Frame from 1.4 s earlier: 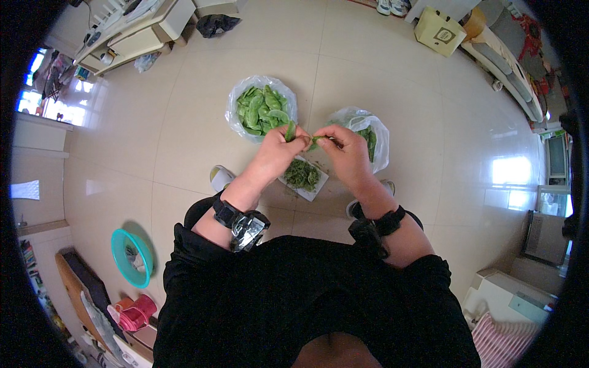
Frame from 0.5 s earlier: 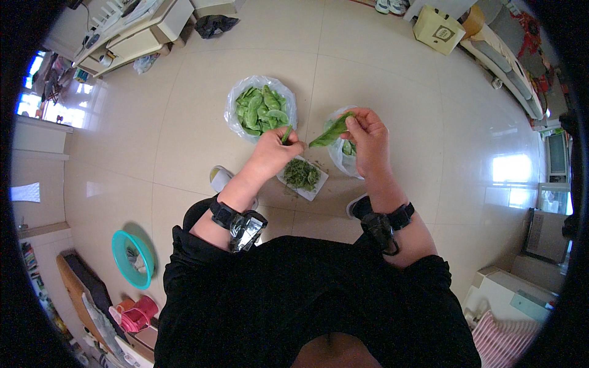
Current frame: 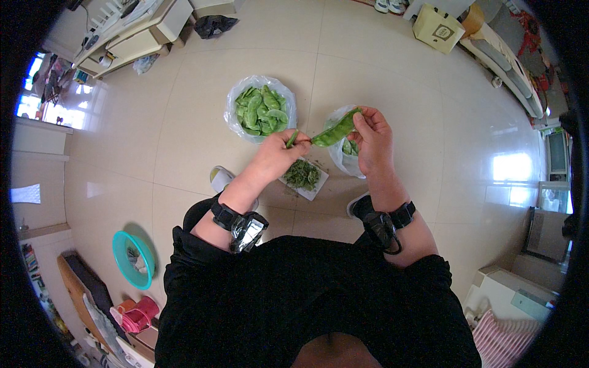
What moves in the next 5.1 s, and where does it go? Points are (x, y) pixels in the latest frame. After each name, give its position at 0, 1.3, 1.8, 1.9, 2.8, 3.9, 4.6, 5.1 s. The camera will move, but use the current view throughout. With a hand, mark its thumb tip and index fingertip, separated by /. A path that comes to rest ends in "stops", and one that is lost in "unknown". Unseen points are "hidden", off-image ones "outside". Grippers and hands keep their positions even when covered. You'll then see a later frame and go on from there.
flat green bean pod: (336, 130) (336, 124) (327, 132) (326, 128) (318, 136) (319, 141) (322, 133) (314, 140)
flat green bean pod: (292, 139) (309, 154) (295, 142) (297, 144) (293, 137) (289, 135) (293, 139) (285, 133)
left hand: (307, 145)/(306, 148) (302, 160)/(306, 147) (294, 148)/(289, 140) (295, 150)/(291, 142) (305, 140)/(298, 139) (309, 140)/(304, 145) (314, 147)/(305, 150) (308, 135)/(303, 140)
right hand: (355, 114)/(356, 110) (323, 139)/(335, 132) (320, 147)/(321, 132) (322, 141)/(320, 128) (332, 125)/(320, 134) (332, 127)/(326, 126) (325, 134)/(318, 127) (315, 141)/(314, 134)

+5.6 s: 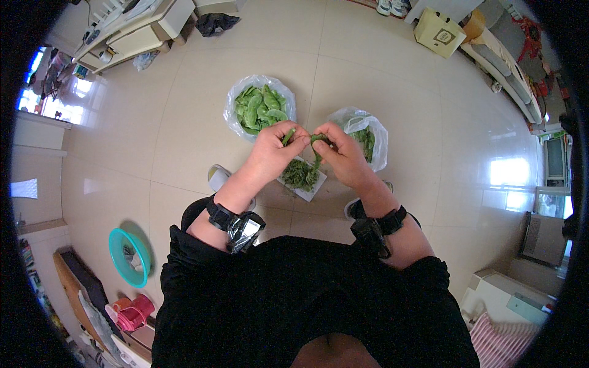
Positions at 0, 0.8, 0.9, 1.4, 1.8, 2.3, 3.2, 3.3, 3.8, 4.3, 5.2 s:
flat green bean pod: (316, 145) (314, 144) (314, 143) (322, 138) (322, 132) (313, 128) (309, 130) (311, 138) (318, 140) (332, 137) (336, 172)
flat green bean pod: (288, 137) (291, 137) (290, 135) (287, 134) (292, 137) (287, 132) (287, 131) (287, 131) (285, 132) (287, 133) (305, 156)
left hand: (306, 140)/(303, 141) (304, 142)/(302, 144) (304, 142)/(302, 144) (303, 136)/(301, 139) (312, 139)/(310, 144) (309, 138)/(309, 142) (305, 142)/(304, 144) (305, 142)/(304, 144) (302, 141)/(303, 142) (305, 137)/(305, 141) (320, 159)/(310, 171)
right hand: (314, 144)/(314, 137) (313, 147)/(312, 140) (312, 146)/(312, 140) (328, 130)/(324, 126) (324, 135)/(323, 128) (318, 145)/(319, 134) (320, 147)/(315, 140) (319, 145)/(316, 137) (331, 131)/(327, 126) (351, 119)/(347, 114) (330, 156)/(333, 149)

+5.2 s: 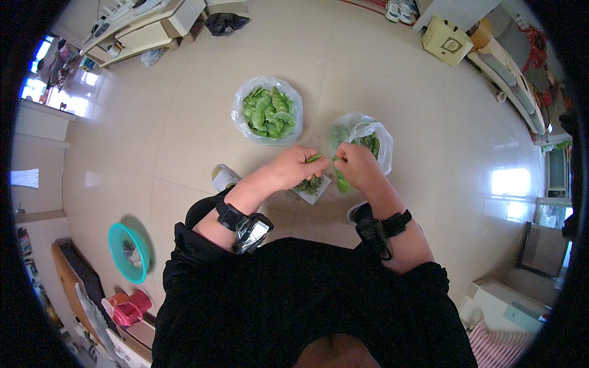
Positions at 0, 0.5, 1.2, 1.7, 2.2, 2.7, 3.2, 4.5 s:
flat green bean pod: (313, 159) (293, 162) (319, 152) (334, 144) (337, 144) (342, 136) (341, 134) (339, 129)
left hand: (327, 163)/(317, 174) (302, 123)/(315, 154) (307, 124)/(335, 149) (316, 146)/(324, 153) (317, 155)/(316, 159) (316, 152)/(311, 156) (316, 149)/(305, 152) (303, 149)/(306, 153)
right hand: (337, 161)/(340, 154) (325, 143)/(319, 135) (334, 137)/(334, 137) (349, 128)/(347, 131) (337, 135)/(340, 129) (349, 128)/(353, 121) (361, 122)/(352, 112) (343, 132)/(340, 116)

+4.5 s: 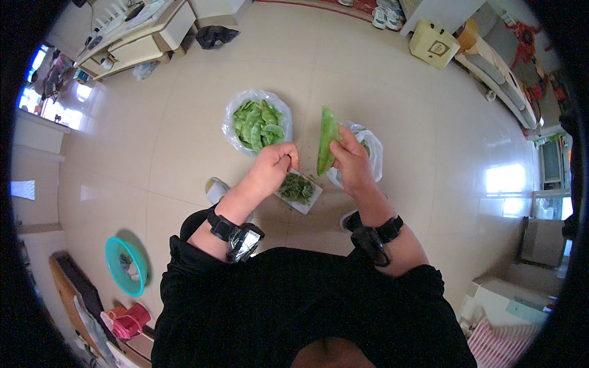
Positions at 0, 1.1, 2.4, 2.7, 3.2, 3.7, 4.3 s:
flat green bean pod: (327, 140) (318, 168) (319, 168) (322, 171) (310, 166) (308, 174) (309, 176)
left hand: (292, 161)/(295, 164) (294, 147)/(293, 150) (293, 147)/(295, 144) (297, 156)/(300, 148) (301, 168)/(298, 164) (295, 176)/(295, 172) (301, 180)/(298, 176)
right hand: (331, 143)/(327, 127) (320, 152)/(312, 144) (319, 154)/(311, 146) (319, 155)/(310, 151) (309, 171)/(313, 168) (309, 177)/(315, 174) (311, 179)/(316, 177)

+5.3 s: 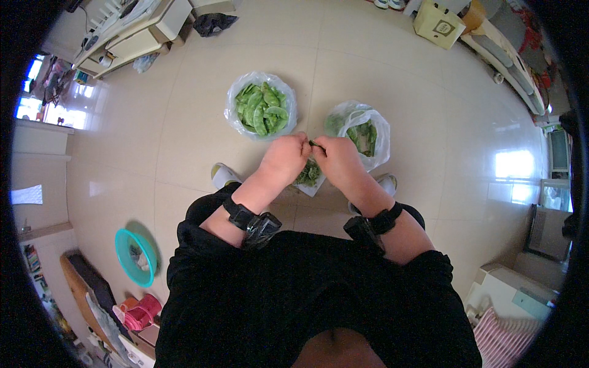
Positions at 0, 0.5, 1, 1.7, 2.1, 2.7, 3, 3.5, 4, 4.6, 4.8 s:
flat green bean pod: (313, 144) (324, 151) (338, 139) (351, 127) (357, 124) (364, 114) (360, 117) (351, 122) (338, 123) (320, 133) (318, 135)
left hand: (307, 143)/(302, 146) (304, 135)/(302, 146) (307, 149)/(301, 157) (306, 170)/(298, 175) (301, 183)/(295, 185) (292, 187)/(285, 186) (288, 177)/(281, 177) (295, 166)/(286, 168) (317, 148)/(307, 151) (308, 140)/(303, 137) (307, 141)/(302, 140)
right hand: (314, 149)/(318, 148) (319, 134)/(321, 133) (342, 117)/(338, 118) (368, 108)/(365, 109) (376, 109)/(374, 110) (389, 106)/(388, 106) (383, 107)/(381, 105) (374, 109)/(371, 107) (361, 113)/(360, 108) (324, 139)/(323, 131) (324, 141)/(322, 132)

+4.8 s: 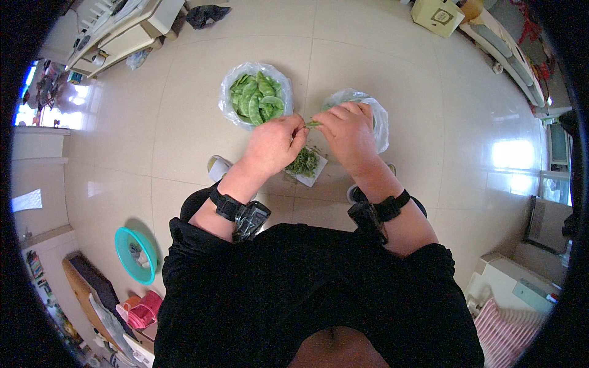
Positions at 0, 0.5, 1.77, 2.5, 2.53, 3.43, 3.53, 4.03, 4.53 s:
flat green bean pod: (315, 123) (314, 126) (327, 120) (357, 104) (359, 103) (348, 111) (348, 111) (335, 114) (335, 102)
left hand: (303, 130)/(298, 130) (302, 129)/(298, 135) (297, 131)/(292, 140) (294, 140)/(289, 142) (293, 140)/(286, 144) (292, 149)/(286, 151) (292, 149)/(286, 150) (317, 138)/(308, 148) (310, 131)/(307, 132)
right hand: (320, 129)/(318, 120) (321, 131)/(318, 120) (326, 115)/(326, 110) (366, 92)/(366, 92) (369, 91)/(369, 91) (362, 95)/(358, 95) (361, 95)/(357, 96) (336, 108)/(337, 103) (331, 114)/(329, 105)

